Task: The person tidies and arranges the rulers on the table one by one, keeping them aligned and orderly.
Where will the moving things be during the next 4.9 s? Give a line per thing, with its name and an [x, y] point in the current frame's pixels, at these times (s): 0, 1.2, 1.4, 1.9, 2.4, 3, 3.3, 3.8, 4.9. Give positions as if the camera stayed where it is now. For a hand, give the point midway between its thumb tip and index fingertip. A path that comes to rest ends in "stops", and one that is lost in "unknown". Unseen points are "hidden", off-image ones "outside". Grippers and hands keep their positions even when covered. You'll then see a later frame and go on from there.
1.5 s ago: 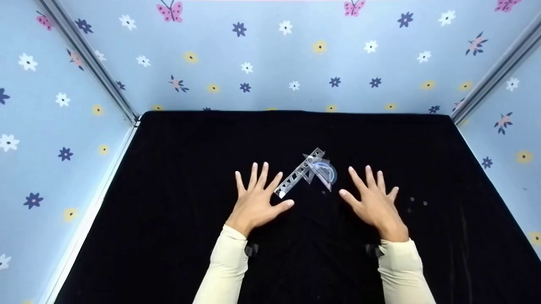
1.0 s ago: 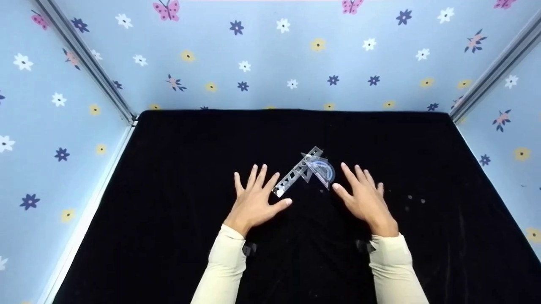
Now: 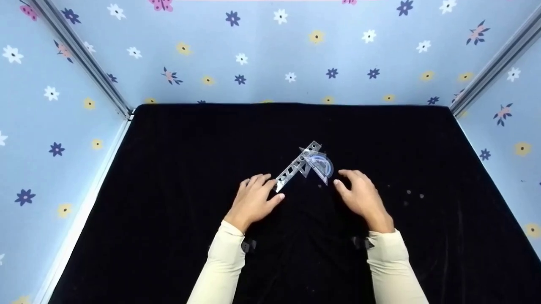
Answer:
straight stencil ruler: [298, 166] [298, 166] [298, 166] [298, 166] [293, 167] [292, 168] [292, 167] [292, 165] [285, 157]
left hand: [274, 184] [272, 186] [272, 185] [270, 187] [269, 188] [268, 189] [270, 188] [267, 180] [262, 175]
right hand: [331, 172] [329, 175] [329, 171] [319, 157] [311, 144] [307, 142] [308, 141] [309, 142] [307, 138]

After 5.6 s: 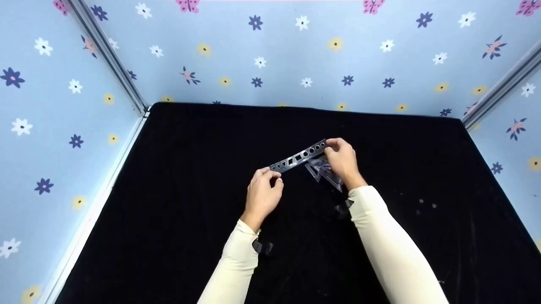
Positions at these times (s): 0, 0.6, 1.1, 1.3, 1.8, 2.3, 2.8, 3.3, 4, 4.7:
straight stencil ruler: [298, 158] [299, 159] [299, 160] [299, 160] [299, 162] [299, 165] [298, 171] [297, 175] [296, 184] [295, 190]
left hand: [275, 174] [274, 174] [273, 173] [272, 172] [269, 171] [265, 170] [261, 169] stops
right hand: [321, 142] [323, 144] [323, 144] [323, 144] [325, 146] [327, 151] [326, 160] [326, 167] [325, 182] [323, 197]

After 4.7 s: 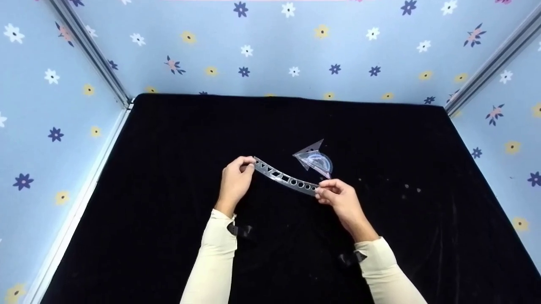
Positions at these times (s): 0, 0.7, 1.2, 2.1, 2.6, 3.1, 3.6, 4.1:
straight stencil ruler: [285, 179] [285, 183] [281, 185] [278, 187] [279, 187] [276, 187] [271, 182] [265, 180]
right hand: [312, 185] [308, 194] [301, 201] [293, 209] [292, 210] [284, 215] [276, 209] [269, 207]

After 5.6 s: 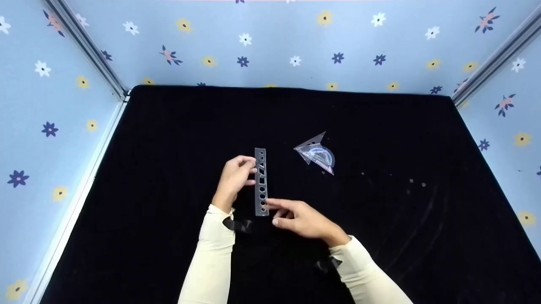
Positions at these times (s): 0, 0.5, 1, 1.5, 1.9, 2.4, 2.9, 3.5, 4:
left hand: [249, 158] [250, 159] [250, 159] [250, 159] [251, 160] [254, 160] [263, 164] [270, 168] [278, 172]
right hand: [263, 207] [263, 207] [263, 210] [262, 212] [263, 212] [264, 210] [278, 201] [300, 189] [314, 180]

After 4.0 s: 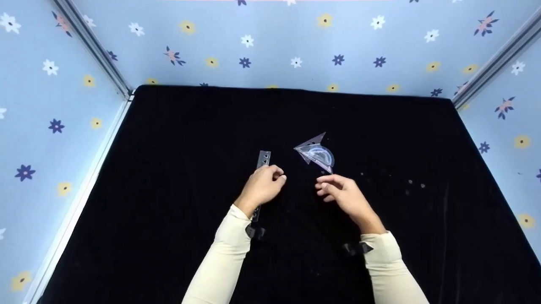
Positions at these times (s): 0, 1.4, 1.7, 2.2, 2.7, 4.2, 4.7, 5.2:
left hand: [277, 171] [296, 153] [295, 151] [296, 154] [295, 154] [301, 152] [301, 148] [298, 148]
right hand: [313, 179] [326, 171] stops

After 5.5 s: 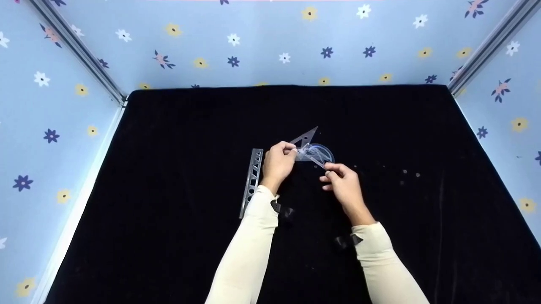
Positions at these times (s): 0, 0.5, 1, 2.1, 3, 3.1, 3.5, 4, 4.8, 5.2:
clear isosceles set square: [310, 155] [310, 156] [309, 157] [306, 162] [300, 167] [299, 168] [298, 169] [298, 169] [293, 174] [293, 173]
left hand: [289, 145] [286, 149] [280, 153] [280, 164] [275, 171] [275, 171] [273, 171] [271, 173] [264, 177] [264, 178]
right hand: [319, 166] [321, 166] [323, 167] [324, 166] [319, 168] [319, 168] [315, 169] [315, 169] [309, 172] [309, 173]

